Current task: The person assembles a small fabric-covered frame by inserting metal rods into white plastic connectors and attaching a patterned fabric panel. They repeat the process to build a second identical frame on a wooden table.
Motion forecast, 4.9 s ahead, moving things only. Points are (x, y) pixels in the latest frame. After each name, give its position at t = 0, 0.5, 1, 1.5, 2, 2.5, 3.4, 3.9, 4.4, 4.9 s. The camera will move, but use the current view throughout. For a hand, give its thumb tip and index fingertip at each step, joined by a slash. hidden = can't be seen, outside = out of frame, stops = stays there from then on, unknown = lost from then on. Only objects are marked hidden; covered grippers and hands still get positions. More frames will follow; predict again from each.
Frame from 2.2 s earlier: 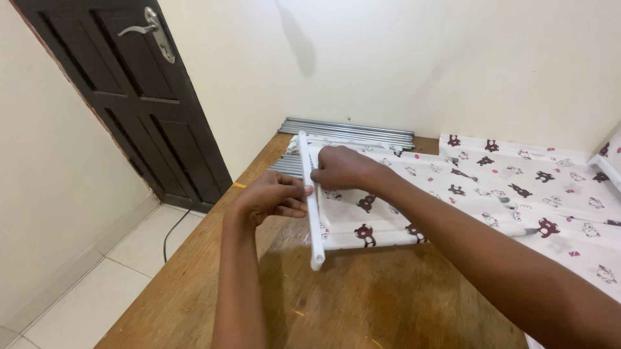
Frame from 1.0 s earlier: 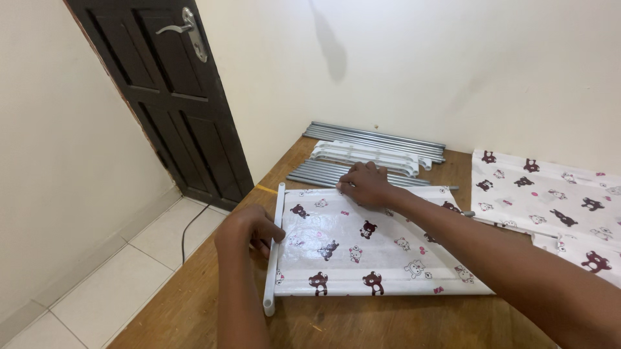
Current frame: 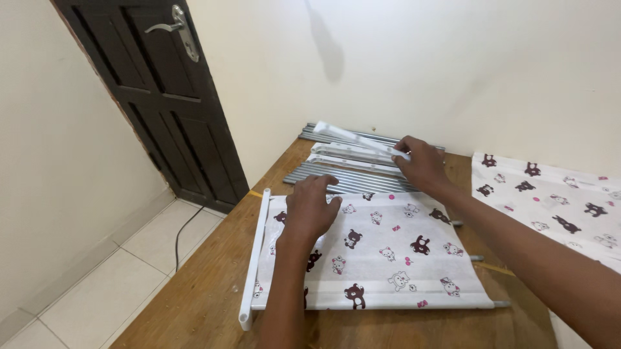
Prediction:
bear-print fabric shelf panel with rods and end bar: (367, 250) (349, 253) (358, 250) (346, 253) (357, 248) (393, 243) (394, 241) (385, 242) (367, 238) (374, 234)
white plastic connector bar: (363, 142) (495, 196) (499, 222) (537, 244) (525, 248) (512, 248) (529, 242) (526, 248) (501, 219) (496, 217)
left hand: (339, 201)/(335, 184) (429, 205)/(421, 187) (499, 197)/(492, 199) (418, 198)/(416, 195) (433, 189)/(430, 184) (483, 173)/(477, 163) (487, 173)/(485, 172) (480, 176)/(482, 174) (449, 159)/(446, 158) (497, 244)/(490, 230)
right hand: (394, 158)/(398, 151) (501, 227)/(499, 201) (531, 199)/(522, 197) (540, 191)/(536, 186) (542, 191)/(527, 185) (520, 191)/(504, 184) (532, 187)/(516, 178) (520, 193)/(511, 182) (513, 224)/(501, 200) (508, 215)/(493, 202)

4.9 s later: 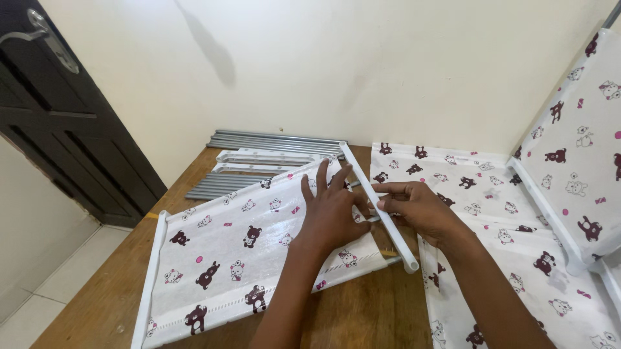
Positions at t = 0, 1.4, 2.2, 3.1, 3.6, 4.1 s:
bear-print fabric shelf panel with rods and end bar: (260, 242) (272, 230) (270, 229) (299, 223) (311, 175) (319, 176)
white plastic connector bar: (376, 204) (378, 182) (377, 184) (392, 185) (423, 169) (432, 170)
left hand: (369, 231)/(363, 218) (395, 238)/(388, 233) (396, 236)/(388, 232) (193, 233)/(174, 245) (209, 191)/(205, 172) (205, 184)/(212, 179)
right hand: (379, 202)/(371, 190) (392, 196)/(384, 184) (393, 198)/(385, 185) (404, 193)/(398, 181) (432, 179)/(429, 167) (439, 163)/(428, 158)

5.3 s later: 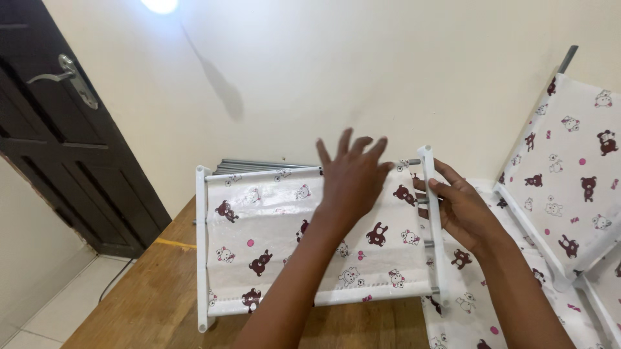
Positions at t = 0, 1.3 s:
bear-print fabric shelf panel with rods and end bar: (315, 238) (303, 233)
right hand: (433, 180)/(428, 162) (417, 180)/(422, 152)

